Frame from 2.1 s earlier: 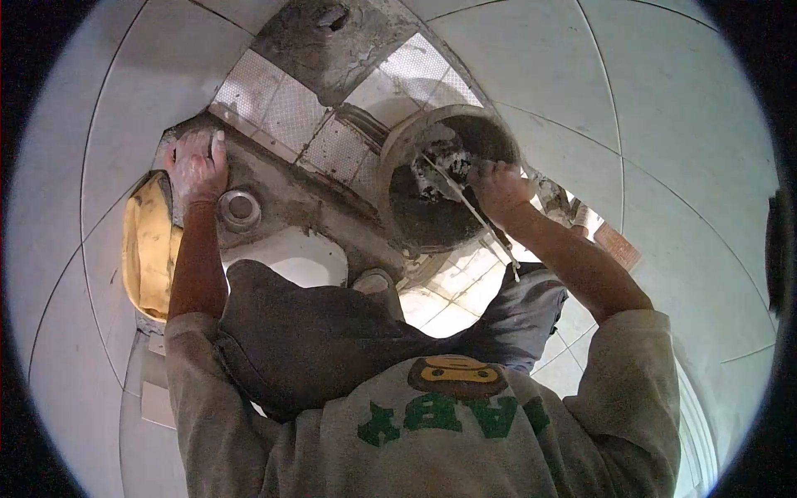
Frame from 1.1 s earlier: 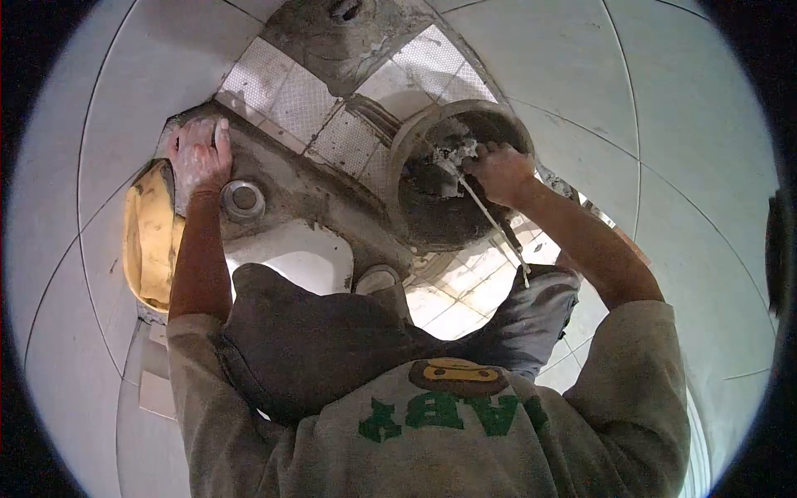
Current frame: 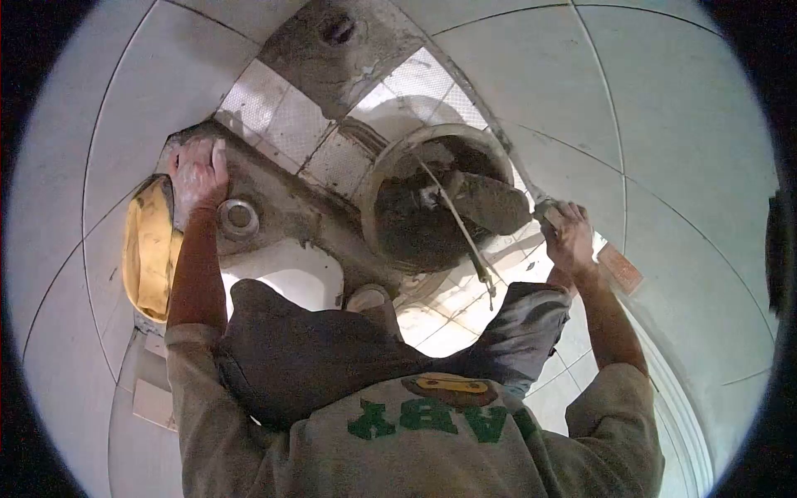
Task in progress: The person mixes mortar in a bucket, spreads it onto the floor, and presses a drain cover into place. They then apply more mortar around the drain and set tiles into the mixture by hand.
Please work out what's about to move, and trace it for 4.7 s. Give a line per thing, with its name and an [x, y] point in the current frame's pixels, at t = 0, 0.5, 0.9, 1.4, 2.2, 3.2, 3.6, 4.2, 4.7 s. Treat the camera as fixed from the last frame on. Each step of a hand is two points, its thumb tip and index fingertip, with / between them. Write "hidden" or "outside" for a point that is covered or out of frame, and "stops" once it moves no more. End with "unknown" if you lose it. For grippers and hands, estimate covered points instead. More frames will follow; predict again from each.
trowel with wooden handle: [504, 208] [556, 148] [427, 75] [407, 28] [535, 136] [443, 192] [448, 188] [437, 190] [447, 201]
right hand: [548, 224]/[541, 209] [584, 192]/[586, 170] [443, 86]/[438, 86] [421, 55]/[427, 65] [553, 196]/[557, 180] [470, 211]/[464, 190] [474, 213]/[461, 191] [469, 213]/[463, 200] [484, 217]/[479, 208]

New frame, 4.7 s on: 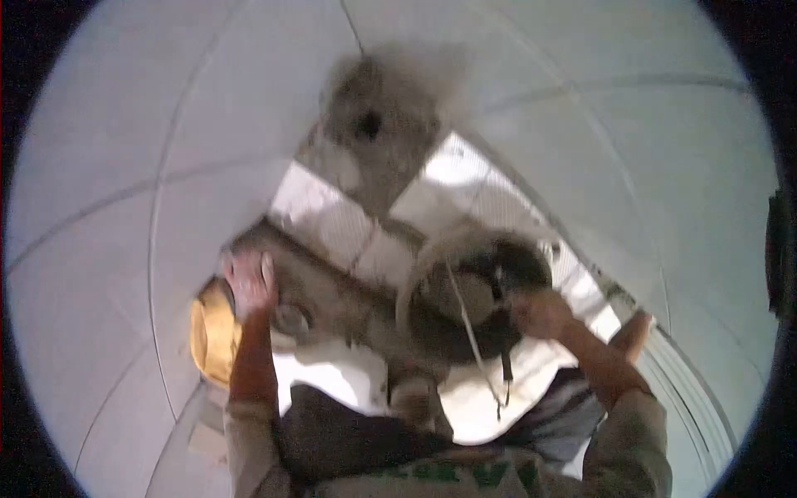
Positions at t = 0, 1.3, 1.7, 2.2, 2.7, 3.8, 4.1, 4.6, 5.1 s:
trowel with wooden handle: [483, 301] [447, 149] [450, 138] [563, 310] [494, 290] [454, 281] [456, 295] [466, 316] [550, 309]
left hand: [267, 260]/[262, 257] [267, 259]/[259, 253] [268, 260]/[261, 256] [270, 258]/[262, 249] [307, 278]/[298, 261] [404, 311]/[399, 302] [404, 311]/[394, 300] [397, 302]/[386, 282] [268, 269]/[261, 257]
right hand: [519, 317]/[516, 306] [472, 183]/[478, 173] [469, 175]/[482, 168] [584, 352]/[589, 340] [508, 309]/[504, 286] [474, 282]/[478, 275] [486, 290]/[483, 280] [508, 301]/[490, 291] [584, 335]/[578, 322]

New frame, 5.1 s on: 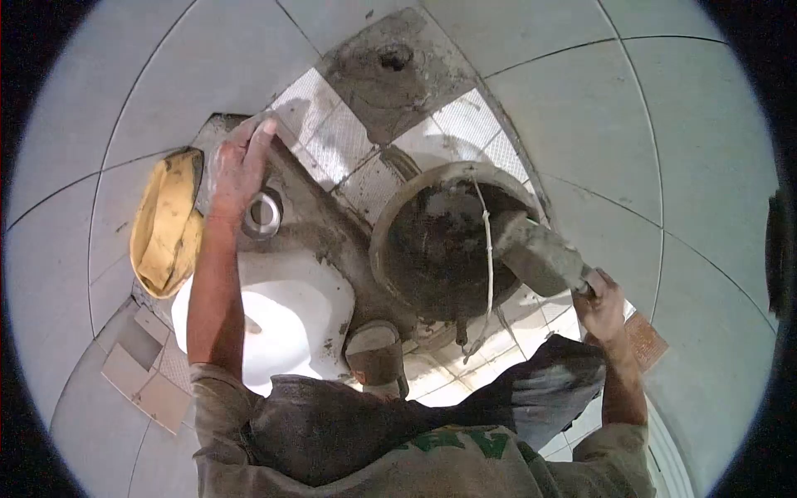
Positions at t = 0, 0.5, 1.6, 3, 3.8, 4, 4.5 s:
trowel with wooden handle: [550, 261] [568, 175] [458, 94] [454, 89] [466, 95] [473, 94] [459, 93]
right hand: [581, 294]/[579, 278] [584, 219]/[587, 213] [477, 94]/[487, 104] [464, 86]/[466, 106] [474, 93]/[486, 108] [476, 107]/[487, 113] [471, 92]/[479, 106]

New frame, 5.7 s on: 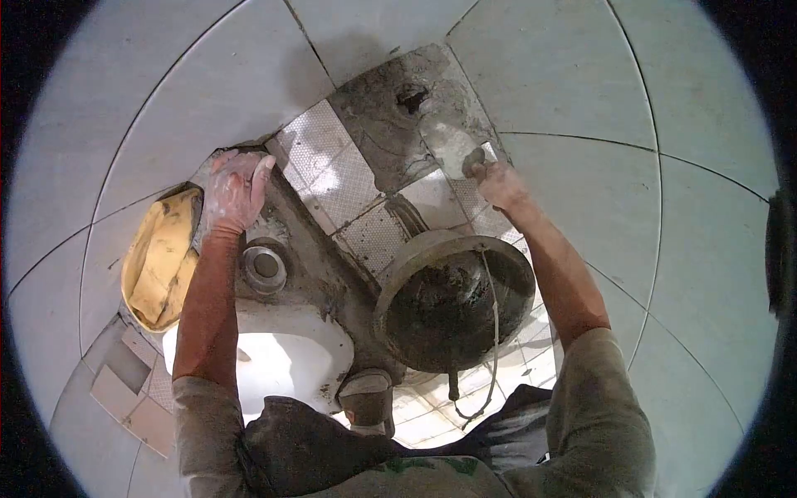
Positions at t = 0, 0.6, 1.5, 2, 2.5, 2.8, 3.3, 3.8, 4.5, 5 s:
trowel with wooden handle: [457, 152] [540, 196] [474, 298] stops
round metal drain cover: [264, 268] [264, 268] [264, 268] [371, 188] [411, 98] stops
left hand: [270, 161]/[261, 164] [265, 167]/[260, 160] [206, 216]/[209, 204] [273, 181]/[269, 167] [276, 176]/[276, 172] [277, 173]/[272, 174] stops
right hand: [480, 178]/[481, 177] [567, 246]/[559, 254] [339, 293]/[345, 281] [405, 197]/[400, 192] [429, 107]/[433, 110] [427, 111]/[434, 110] [415, 110]/[413, 101] [409, 110]/[403, 99] [415, 109]/[406, 102] [414, 113]/[410, 107]

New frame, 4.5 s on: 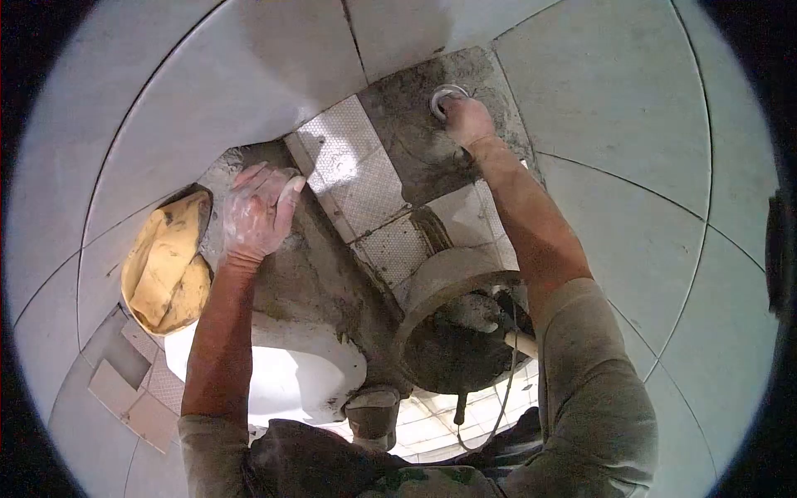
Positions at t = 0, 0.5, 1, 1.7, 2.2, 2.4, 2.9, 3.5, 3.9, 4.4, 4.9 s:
right hand: [451, 116]/[442, 107] [450, 120]/[445, 113] [451, 117]/[445, 108] [480, 100]/[470, 82] [461, 124]/[453, 114] [459, 125]/[453, 119] [456, 121]/[453, 116] [456, 121]/[450, 118] [452, 120]/[452, 119] [447, 122]/[448, 116] [455, 114]/[451, 109]

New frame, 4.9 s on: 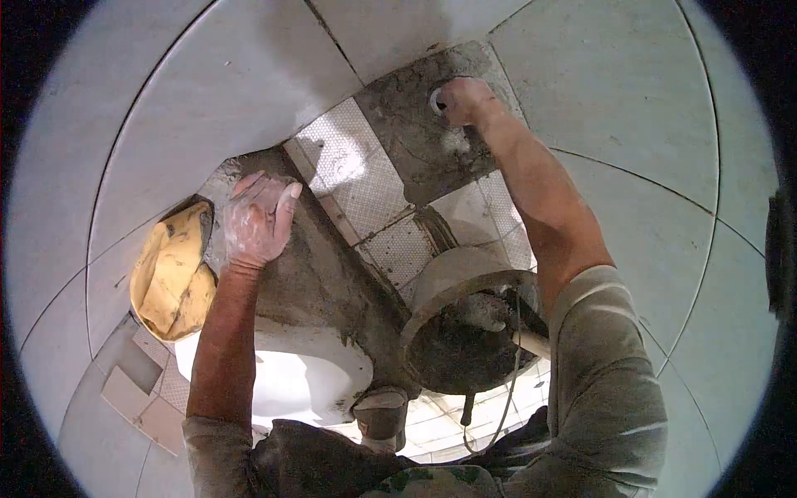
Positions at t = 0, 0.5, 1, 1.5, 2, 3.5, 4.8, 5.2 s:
right hand: [454, 111]/[450, 106] [456, 103]/[457, 102] [448, 111]/[447, 108] [453, 109]/[450, 104] [499, 89]/[493, 83] [455, 113]/[446, 106] [438, 108]/[441, 72] [421, 118]/[425, 90]

